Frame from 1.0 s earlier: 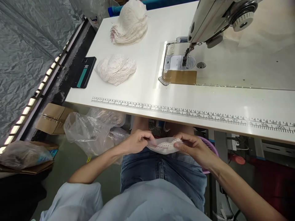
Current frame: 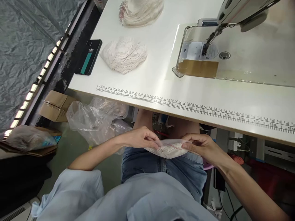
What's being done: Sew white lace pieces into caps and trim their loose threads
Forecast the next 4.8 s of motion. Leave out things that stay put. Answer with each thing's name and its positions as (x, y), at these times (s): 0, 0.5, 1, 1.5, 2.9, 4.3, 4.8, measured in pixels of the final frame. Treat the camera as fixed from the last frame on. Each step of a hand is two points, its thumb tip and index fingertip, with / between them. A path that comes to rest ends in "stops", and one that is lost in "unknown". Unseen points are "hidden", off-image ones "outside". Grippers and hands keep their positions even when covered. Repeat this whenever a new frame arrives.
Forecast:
left hand: (160, 149)/(164, 148) (161, 151)/(166, 147) (162, 149)/(166, 149) (171, 155)/(170, 152) (171, 156)/(168, 154) (172, 158)/(166, 157) (171, 156)/(166, 153)
right hand: (181, 146)/(179, 145) (178, 145)/(177, 147) (177, 154)/(174, 150) (174, 154)/(173, 152) (171, 152)/(170, 153) (173, 155)/(172, 155) (175, 150)/(172, 153)

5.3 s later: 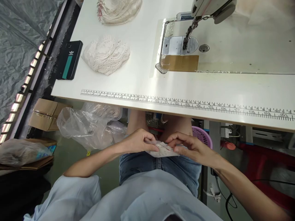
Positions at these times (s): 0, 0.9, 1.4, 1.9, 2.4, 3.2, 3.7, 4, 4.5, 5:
small bunch of white lace pieces: (164, 150) (162, 150) (163, 150) (159, 148) (156, 147) (135, 105) (126, 62) stops
single white lace cap piece: hidden hidden hidden hidden hidden (162, 128) (183, 146) (178, 144) (172, 140) (171, 138)
left hand: (161, 151)/(156, 150) (163, 153)/(161, 151) (160, 152)/(158, 151) (159, 150)/(157, 149) (159, 147)/(154, 147) (148, 81)/(133, 93) (201, 154)/(195, 125) (192, 146)/(179, 140) (185, 143)/(179, 143) (183, 142)/(175, 142)
right hand: (173, 149)/(166, 143) (164, 148)/(164, 150) (173, 145)/(168, 144) (173, 148)/(169, 147) (171, 147)/(173, 150) (186, 130)/(189, 136) (196, 140)/(191, 139) (197, 140)/(194, 133) (185, 140)/(181, 139) (185, 140)/(180, 138)

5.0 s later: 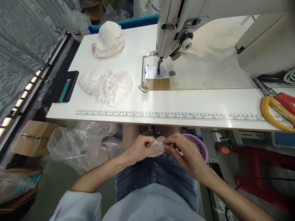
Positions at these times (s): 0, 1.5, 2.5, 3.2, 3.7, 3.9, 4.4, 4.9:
single white lace cap piece: (157, 147) (154, 146) (154, 156) (154, 154) (158, 150) (157, 152) stops
left hand: (167, 149)/(162, 150) (154, 141)/(156, 144) (162, 153)/(160, 156) (169, 153)/(159, 157) (166, 150)/(159, 154) (167, 151)/(162, 155) (166, 152)/(160, 156) (164, 150)/(159, 154)
right hand: (169, 147)/(165, 145) (166, 163)/(172, 169) (158, 146)/(156, 146) (164, 144)/(165, 149) (194, 152)/(188, 153) (174, 152)/(167, 149) (176, 145)/(177, 151) (205, 149)/(200, 153)

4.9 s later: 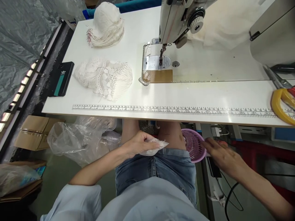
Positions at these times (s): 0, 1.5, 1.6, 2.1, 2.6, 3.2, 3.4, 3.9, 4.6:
single white lace cap piece: (155, 147) (155, 149) (156, 148) (156, 148) (157, 148) (160, 150) (159, 151) (159, 153) (158, 151)
left hand: (165, 146)/(159, 149) (165, 149)/(162, 148) (164, 149)/(161, 146) (165, 150)/(160, 149) (165, 151)/(160, 151) (165, 153)/(158, 153) (164, 153)/(155, 153) (162, 154)/(153, 153) (149, 160)/(146, 156)
right hand: (206, 145)/(201, 149) (171, 148)/(166, 148) (170, 151)/(165, 151) (169, 144)/(169, 147) (166, 144)/(169, 147) (166, 147)/(164, 149) (163, 148)/(166, 154) (162, 149)/(167, 155) (163, 149)/(165, 152)

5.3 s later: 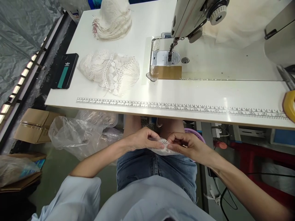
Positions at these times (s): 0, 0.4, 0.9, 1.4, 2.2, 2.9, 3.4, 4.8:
small bunch of white lace pieces: (120, 73) (120, 73) (120, 73) (120, 73) (120, 73) (120, 73) (120, 73) (123, 81)
single white lace cap piece: (165, 148) (162, 146) (156, 128) (158, 87) (163, 78) (162, 69) (164, 75) hidden
left hand: (168, 148)/(159, 149) (166, 146)/(156, 148) (163, 109)/(147, 114) (166, 65)/(159, 59) unknown
right hand: (167, 146)/(169, 148) (169, 148)/(167, 149) (169, 109)/(181, 120) (186, 60)/(178, 64) (181, 69)/(170, 70) (178, 66)/(172, 62) (178, 65)/(173, 61) unknown

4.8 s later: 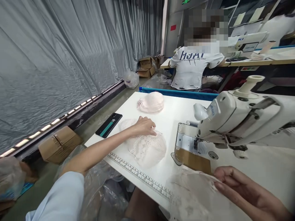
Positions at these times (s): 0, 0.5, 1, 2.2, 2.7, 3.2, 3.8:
small bunch of white lace pieces: (147, 148) (171, 171) outside outside outside outside outside
left hand: (155, 134)/(152, 130) (176, 174)/(172, 162) outside outside outside outside outside

